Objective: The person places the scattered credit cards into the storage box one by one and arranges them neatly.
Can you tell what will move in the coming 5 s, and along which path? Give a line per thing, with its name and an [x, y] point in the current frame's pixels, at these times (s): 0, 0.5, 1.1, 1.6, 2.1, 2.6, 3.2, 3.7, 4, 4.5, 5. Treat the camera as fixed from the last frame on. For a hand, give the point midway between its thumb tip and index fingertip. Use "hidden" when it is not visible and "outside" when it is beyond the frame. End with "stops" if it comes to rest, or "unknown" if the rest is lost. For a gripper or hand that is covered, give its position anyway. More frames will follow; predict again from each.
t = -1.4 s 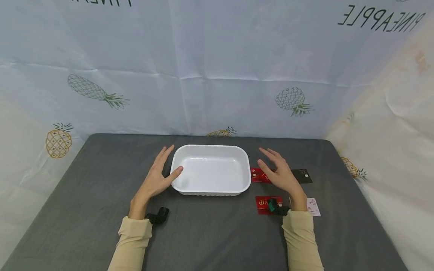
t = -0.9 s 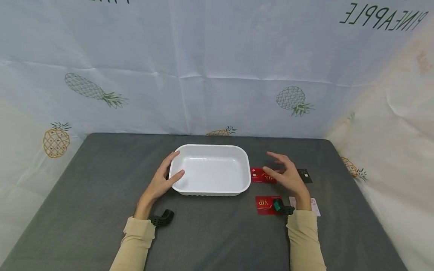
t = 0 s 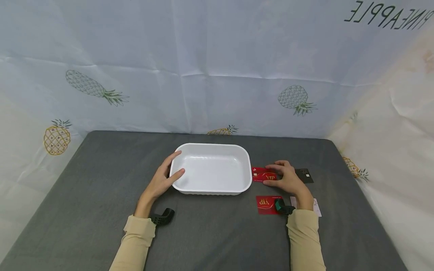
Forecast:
red VIP card: [264, 175] [266, 174] [266, 173] [267, 173] [270, 167] [269, 159] [253, 156] [238, 156] [231, 157] [218, 160] [205, 161]
right hand: [266, 176] [268, 175] [267, 174] [266, 175] [270, 168] [269, 160] [253, 157] [238, 157] [231, 159] [216, 162] [203, 164]

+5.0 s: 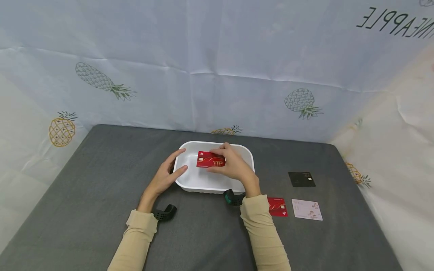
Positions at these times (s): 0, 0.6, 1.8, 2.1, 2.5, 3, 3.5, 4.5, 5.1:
red VIP card: [211, 160] [202, 161] [198, 164] stops
right hand: [207, 162] [199, 164] [195, 167] [195, 167] [195, 166] [194, 165] [194, 165] [197, 168] [201, 171]

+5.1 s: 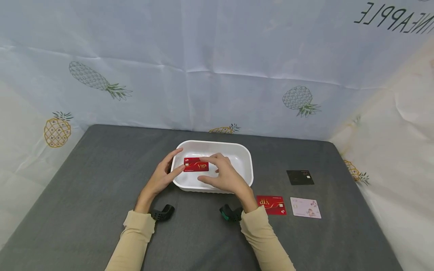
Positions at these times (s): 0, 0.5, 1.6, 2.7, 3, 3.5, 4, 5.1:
right hand: [198, 171] [205, 176] [227, 190] [262, 202] [267, 202] [268, 205] stops

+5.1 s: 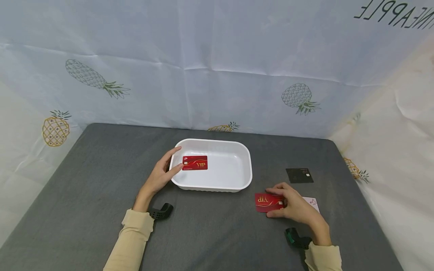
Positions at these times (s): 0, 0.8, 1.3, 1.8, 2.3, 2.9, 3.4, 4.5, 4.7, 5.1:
red VIP card: [270, 202] [270, 199] [272, 195] [275, 190] [270, 183] [262, 175] [253, 169] [232, 161] [230, 161] [226, 161]
right hand: [267, 204] [268, 202] [271, 198] [272, 192] [268, 185] [261, 179] [251, 173] [232, 164] [230, 165] [225, 165]

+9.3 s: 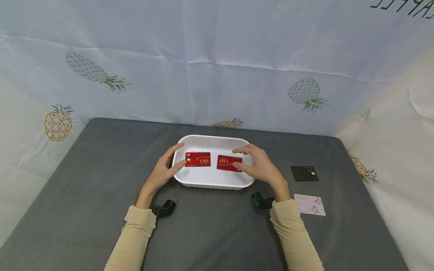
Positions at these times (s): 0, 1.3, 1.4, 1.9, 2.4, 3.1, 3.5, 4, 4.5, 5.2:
right hand: [234, 160] [254, 160] [255, 160] [269, 162] [284, 164] [299, 169] [304, 174] stops

